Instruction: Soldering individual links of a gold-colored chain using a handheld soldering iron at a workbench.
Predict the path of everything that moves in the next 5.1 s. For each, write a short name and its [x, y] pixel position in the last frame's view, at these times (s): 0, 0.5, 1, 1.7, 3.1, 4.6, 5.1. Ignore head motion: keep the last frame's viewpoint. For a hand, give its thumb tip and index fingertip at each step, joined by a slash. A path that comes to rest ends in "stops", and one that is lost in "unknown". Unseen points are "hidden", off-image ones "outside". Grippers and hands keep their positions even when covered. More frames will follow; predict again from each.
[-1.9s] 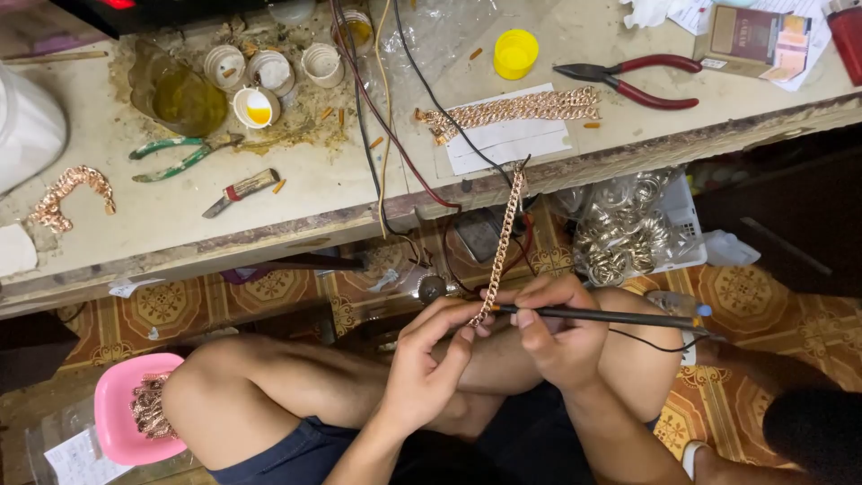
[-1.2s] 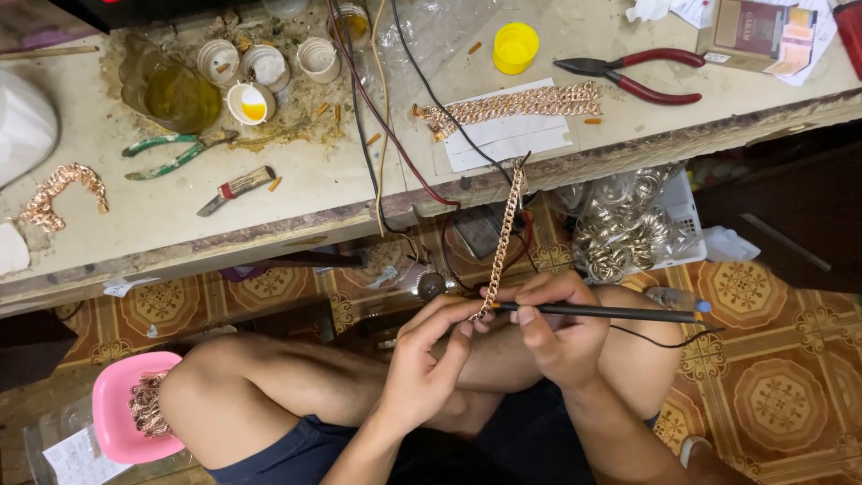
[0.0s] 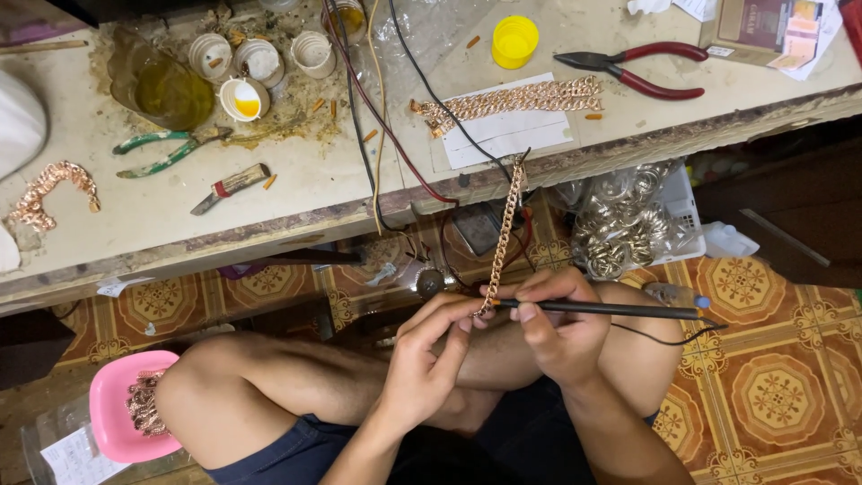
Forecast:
black soldering pen: [599, 309] [600, 311] [600, 310] [602, 312] [600, 336] stops
left hand: [464, 322]/[489, 307] [470, 321]/[492, 309] [468, 324]/[491, 307] [472, 322]/[491, 308] [472, 328]/[489, 307] [478, 326]/[493, 308] [480, 329]/[495, 309]

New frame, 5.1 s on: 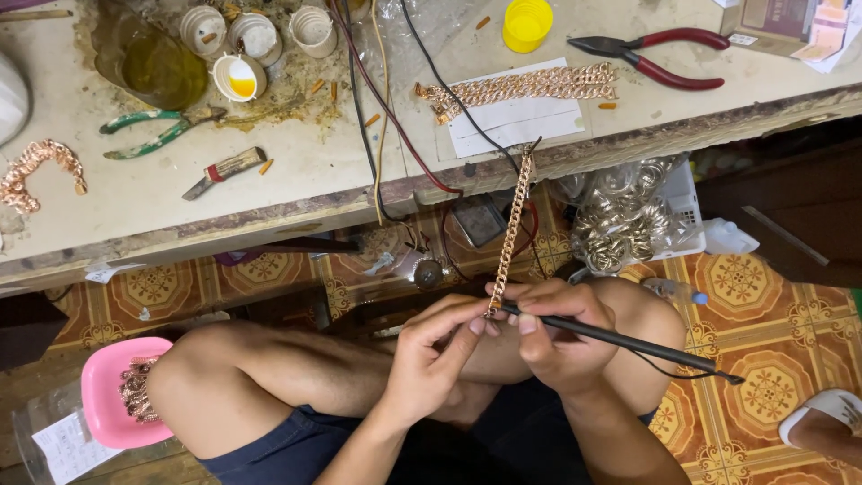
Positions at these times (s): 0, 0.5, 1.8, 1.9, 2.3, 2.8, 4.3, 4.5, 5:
black soldering pen: [609, 337] [608, 336] [606, 334] [606, 334] [616, 298] stops
left hand: [483, 325]/[499, 304] [482, 325]/[499, 302] [480, 324]/[498, 303] [480, 322]/[497, 304] [482, 328]/[496, 291] [473, 319]/[498, 290] stops
right hand: [524, 312]/[533, 305] [522, 312]/[534, 306] [520, 311]/[528, 300] [522, 311]/[529, 299] [540, 287]/[543, 285] [534, 291]/[542, 291] [538, 289]/[546, 287] stops

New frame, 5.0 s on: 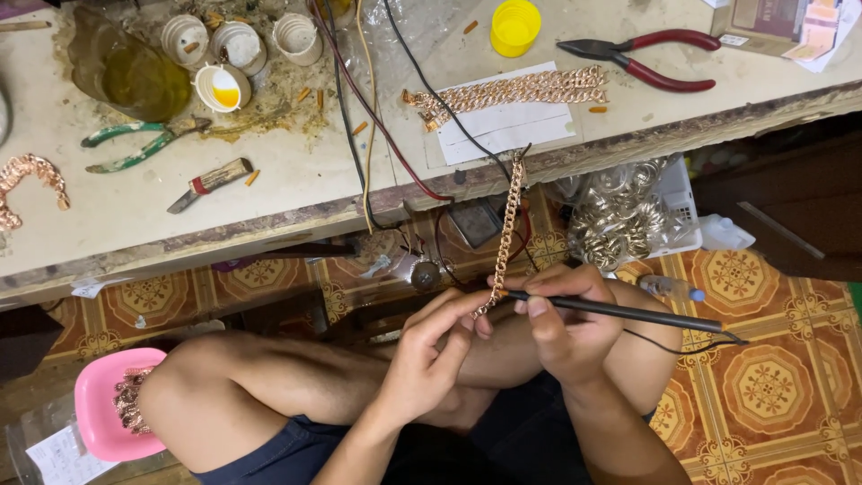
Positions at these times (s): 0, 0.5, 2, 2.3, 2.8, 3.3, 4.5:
black soldering pen: [612, 310] [612, 311] [607, 314] [608, 315] [609, 315] [608, 323] [607, 333]
right hand: [532, 294]/[538, 293] [532, 295]/[538, 295] [525, 300]/[530, 296] [524, 299]/[530, 296] [523, 301]/[529, 296] [522, 305]/[530, 300] [522, 308]/[528, 300]

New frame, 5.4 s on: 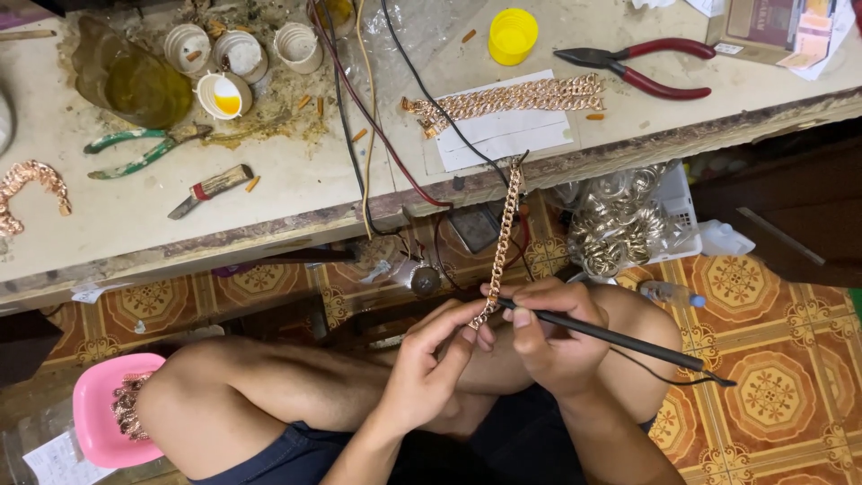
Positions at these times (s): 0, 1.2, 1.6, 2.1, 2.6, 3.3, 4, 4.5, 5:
black soldering pen: [601, 333] [602, 335] [610, 299] stops
left hand: [471, 332]/[492, 306] [472, 334]/[489, 304] [471, 340]/[485, 285] stops
right hand: [519, 309]/[526, 302] [518, 311]/[526, 303] [533, 285]/[537, 285] stops

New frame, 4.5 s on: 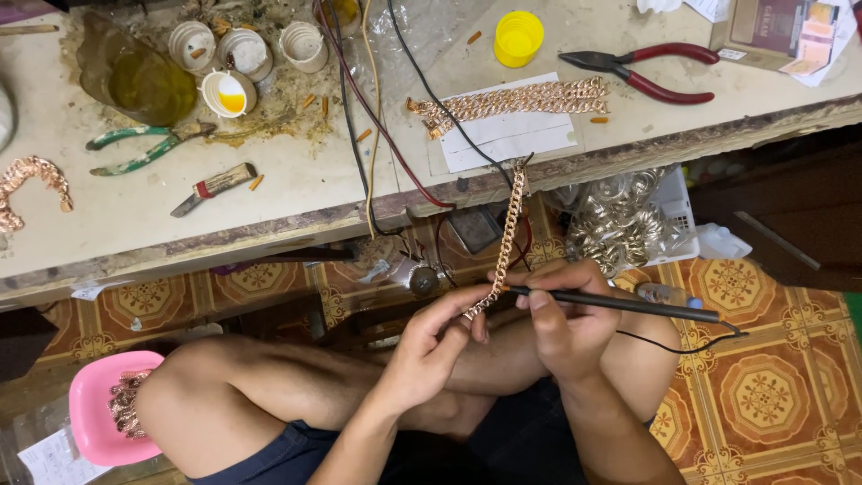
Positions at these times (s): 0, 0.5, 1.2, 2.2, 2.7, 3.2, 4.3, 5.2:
black soldering pen: [613, 302] [613, 304] [609, 308] [607, 308] [607, 310] [607, 310] [606, 308] [608, 340]
right hand: [535, 289]/[541, 286] [536, 291]/[542, 286] [529, 294]/[536, 288] [527, 293]/[535, 290] [527, 294]/[534, 291] [530, 296]/[535, 293] [526, 294]/[532, 289] [522, 309]/[531, 299]

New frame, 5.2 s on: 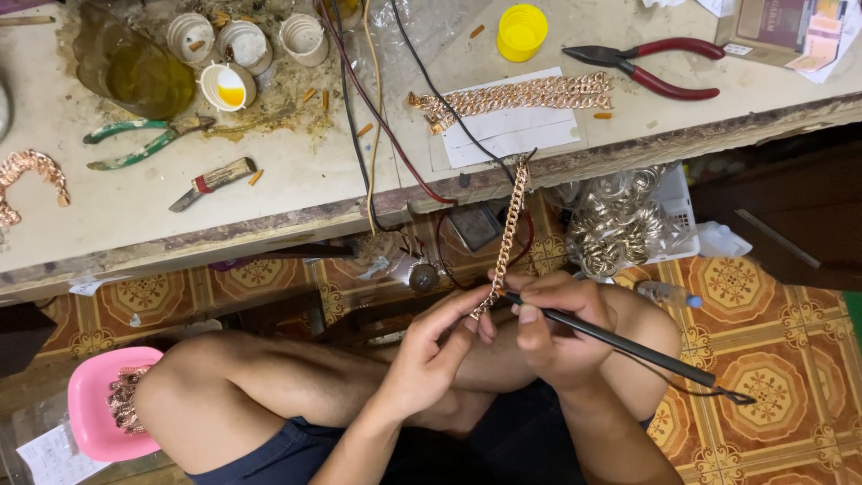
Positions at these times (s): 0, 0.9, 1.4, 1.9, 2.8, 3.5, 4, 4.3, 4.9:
black soldering pen: [610, 338] [604, 330] [633, 323] [643, 47] [257, 55] [626, 261] [609, 281] stops
gold link chain: [506, 242] [506, 242] [503, 243] [502, 240] [521, 218] [490, 250] [496, 248] stops
left hand: [471, 324]/[493, 289] [474, 324]/[492, 288] [476, 328]/[492, 286] [471, 307]/[484, 269] [475, 301]/[498, 267] [458, 315]/[478, 266] [471, 322]/[490, 267] stops
right hand: [524, 307]/[532, 296] [521, 297]/[529, 292] [556, 293]/[559, 284] [554, 23]/[544, 14] [209, 91]/[216, 80] [549, 255]/[553, 245] [529, 277]/[534, 271] stops

